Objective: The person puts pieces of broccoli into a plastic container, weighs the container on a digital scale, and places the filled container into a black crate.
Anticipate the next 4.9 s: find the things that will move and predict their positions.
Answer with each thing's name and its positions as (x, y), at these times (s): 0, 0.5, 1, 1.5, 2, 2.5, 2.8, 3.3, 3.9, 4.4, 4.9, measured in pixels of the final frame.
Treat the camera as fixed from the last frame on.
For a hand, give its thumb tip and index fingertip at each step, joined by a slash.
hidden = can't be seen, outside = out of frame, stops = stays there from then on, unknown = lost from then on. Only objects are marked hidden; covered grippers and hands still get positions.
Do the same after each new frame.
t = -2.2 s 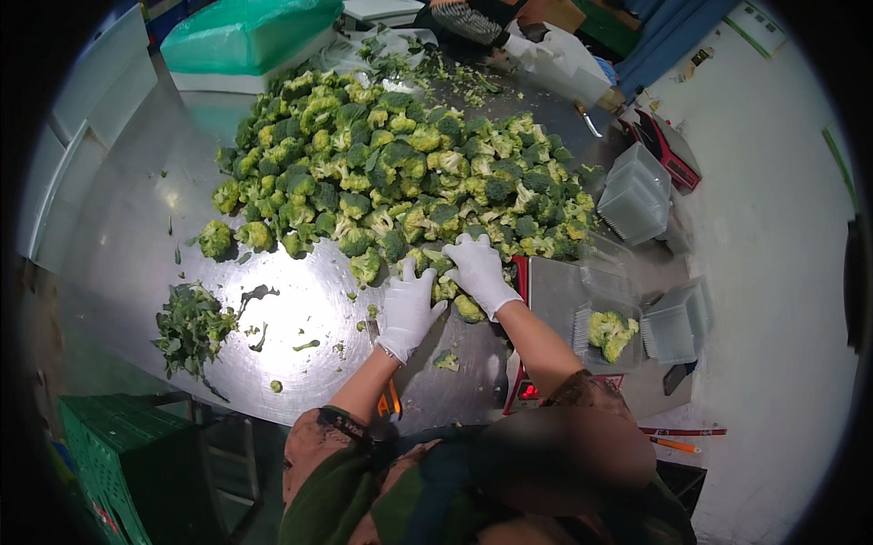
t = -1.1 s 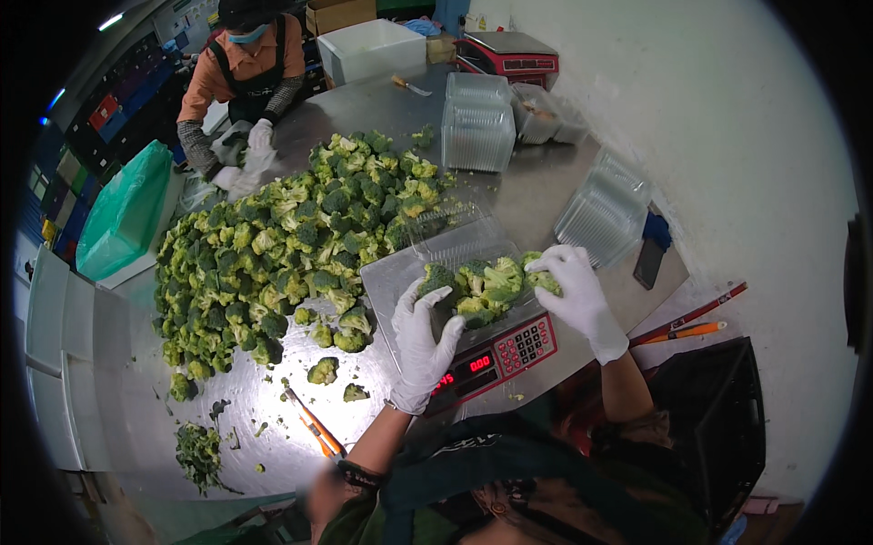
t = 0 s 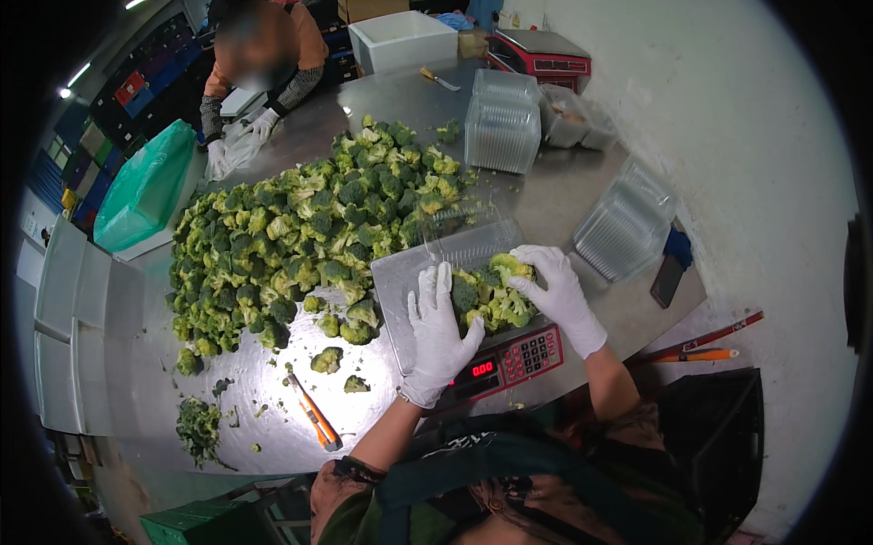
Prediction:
handful of broccoli florets: (510, 277) (479, 249) (481, 280) (500, 280) (512, 280) (506, 278) (524, 263) (504, 290) (506, 282) (506, 282) (493, 277)
left hand: (478, 318)/(441, 266) (473, 319)/(434, 266) (485, 320)/(453, 291) (492, 316)/(470, 266) (483, 309)/(467, 274) (484, 309)/(474, 267) (498, 320)/(516, 287) (497, 317)/(495, 307) (338, 357)/(334, 345) (347, 359)/(354, 352) (463, 328)/(449, 311)
right hand: (511, 285)/(515, 257) (488, 260)/(481, 224) (485, 292)/(486, 260) (512, 275)/(509, 248) (513, 275)/(510, 255) (509, 281)/(501, 254) (526, 254)/(522, 232) (500, 290)/(491, 259) (621, 270)/(598, 267) (580, 291)/(578, 276) (492, 298)/(493, 259)

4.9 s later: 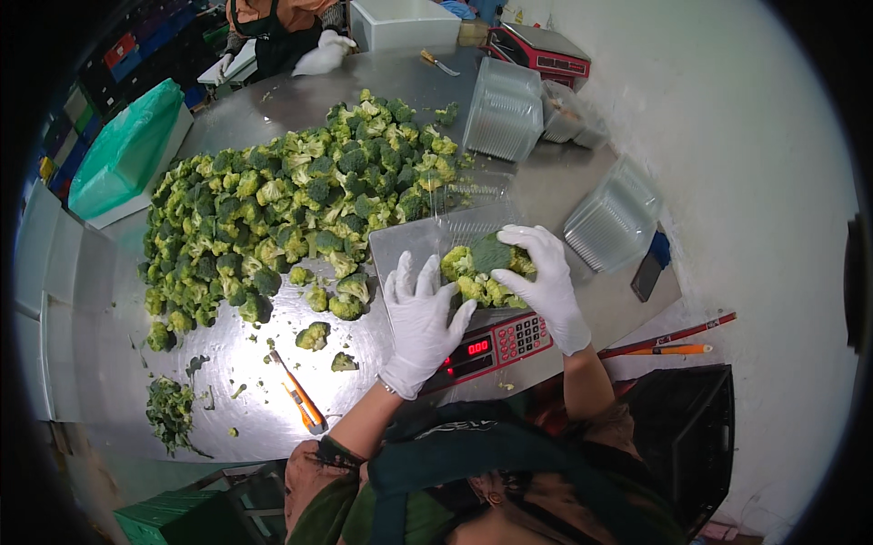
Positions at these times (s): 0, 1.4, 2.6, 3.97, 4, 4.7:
small broccoli floret: (314, 337) (314, 337) (319, 333) (502, 264) (503, 261) (498, 277)
left hand: (466, 304)/(452, 286) (447, 276)/(443, 263) (319, 344)/(305, 328) (415, 336)/(410, 314) (418, 333)/(416, 313) (325, 338)/(328, 326)
right hand: (498, 276)/(504, 237) (497, 303)/(495, 294) (594, 278)/(585, 265) (513, 267)/(518, 244) (512, 261)/(517, 240) (557, 216)/(562, 209)

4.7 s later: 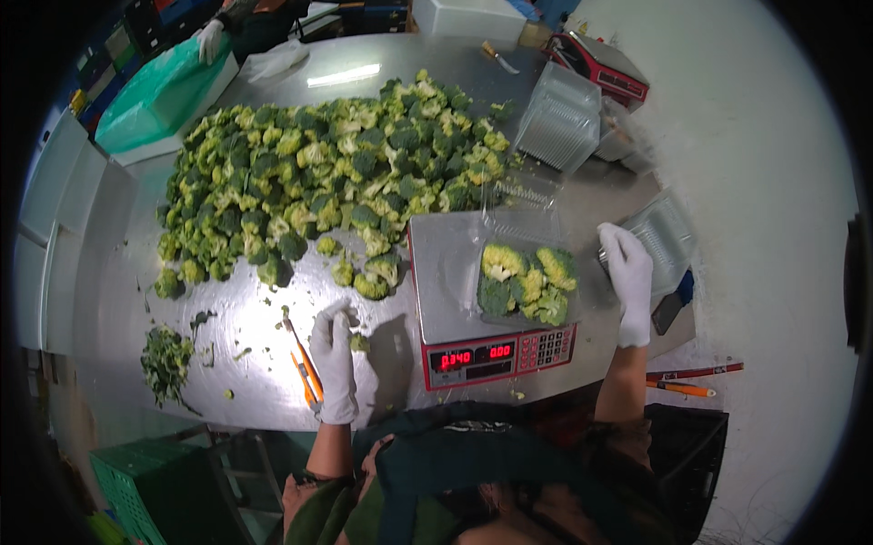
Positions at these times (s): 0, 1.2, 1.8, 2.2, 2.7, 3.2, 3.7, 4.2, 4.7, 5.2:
small broccoli floret: (532, 283) (512, 263) (376, 324) (362, 312) (346, 299) stops
broccoli floret: (342, 272) (342, 272) (328, 277) (369, 277) (525, 278) stops
left hand: (345, 315)/(350, 302) (358, 325)/(346, 308) (336, 278)/(325, 279) (360, 293)/(373, 284) (407, 308)/(420, 300) (380, 288)/(391, 285) (466, 297)/(454, 270) (471, 316)/(458, 270) (463, 310)/(456, 278) (461, 307)/(456, 288)
right hand: (602, 235)/(606, 229) (511, 281)/(511, 247) (374, 332)/(371, 313) (364, 296)/(366, 258) (523, 272)/(543, 226) (594, 236)/(590, 231) (614, 224)/(583, 224) (567, 314)/(561, 307) (562, 321)/(550, 329) (575, 316)/(554, 322)

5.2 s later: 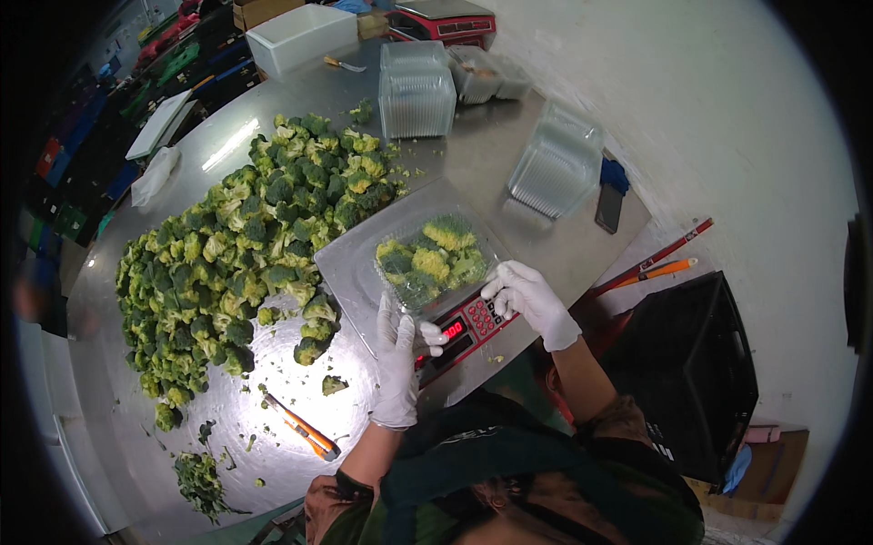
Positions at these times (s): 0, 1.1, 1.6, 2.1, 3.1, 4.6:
clear plastic clamshell container: (431, 263) (735, 344) (680, 321) hidden hidden hidden
clear plastic clamshell container: hidden hidden (509, 140) (509, 140) (522, 134) (401, 257)
left hand: (394, 312)/(387, 296) (621, 349)/(624, 325) (578, 337)/(572, 325) (535, 353)/(522, 338) (333, 454)/(316, 449) (260, 277)/(202, 270)
right hand: (507, 265)/(492, 279) (746, 360)/(745, 351) (687, 326)/(693, 319) (548, 147)/(541, 142) (548, 106)/(549, 109) (233, 245)/(229, 209)

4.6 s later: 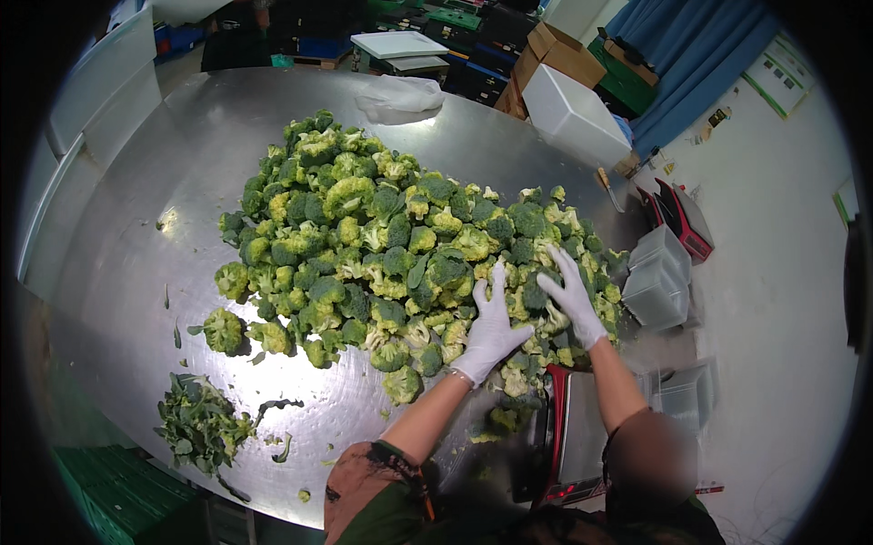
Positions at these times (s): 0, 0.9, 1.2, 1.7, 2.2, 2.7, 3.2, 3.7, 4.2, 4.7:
bunch of broccoli florets: (525, 289) (514, 324) (505, 334) (655, 397) (639, 427) (631, 443) (628, 439) (628, 441) (625, 439) (622, 435)
left hand: (528, 329)/(492, 264) (503, 356)/(501, 297) (499, 366)/(493, 309) (621, 408)/(658, 365) (600, 445)/(632, 412) (606, 475)/(622, 445) (589, 453)/(612, 436) (593, 459)/(618, 433) (587, 462)/(617, 431) (597, 459)/(604, 444)
right hand: (535, 285)/(548, 251) (527, 312)/(537, 297) (527, 319)/(532, 306) (675, 377)/(672, 363) (634, 437)/(651, 412) (624, 455)/(637, 431) (642, 430)/(648, 429) (623, 464)/(636, 443) (621, 464)/(632, 456) (612, 471)/(620, 463)

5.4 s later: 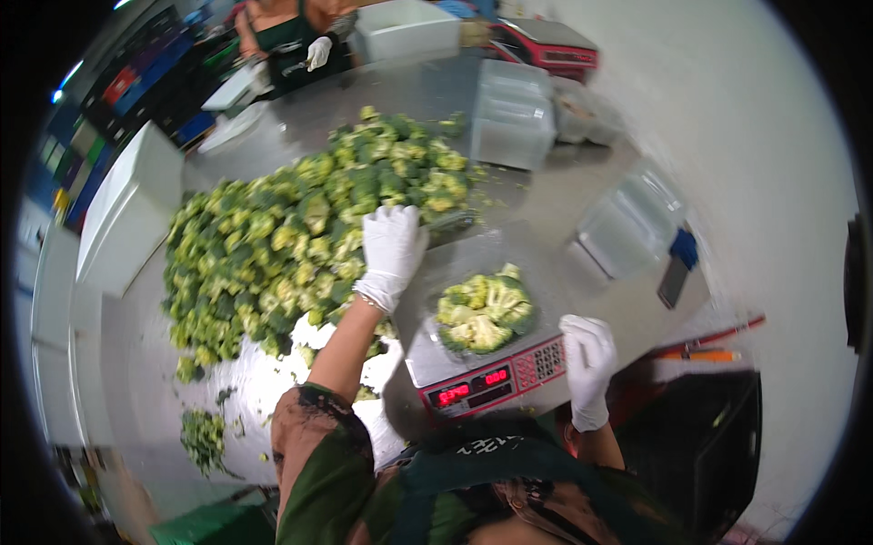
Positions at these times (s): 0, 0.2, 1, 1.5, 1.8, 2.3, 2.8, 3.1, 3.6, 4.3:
small round broccoli floret: hidden hidden (313, 314) (335, 356) (352, 385) (412, 376) (456, 302) (453, 299) hidden hidden
small wedge-shaped broccoli piece: (365, 392) (365, 392) (365, 392) (368, 392) (378, 385) (526, 349) (513, 309) (514, 307) hidden hidden
left hand: (419, 229)/(416, 221) (484, 284)/(482, 266) (318, 319)/(305, 305) (379, 390)/(367, 381) (374, 382)/(367, 376) (433, 367)/(433, 357) (468, 309)/(437, 270) (459, 307)/(452, 279) (461, 310)/(465, 291) (453, 302)/(461, 272)
right hand: (567, 333)/(566, 329) (551, 317)/(550, 301) (569, 317)/(563, 303) (565, 323)/(555, 311) (526, 358)/(520, 342) (509, 349)/(514, 321) (507, 312)/(511, 274) (508, 315)/(514, 292) (496, 299)/(500, 292) (524, 293)/(520, 285)

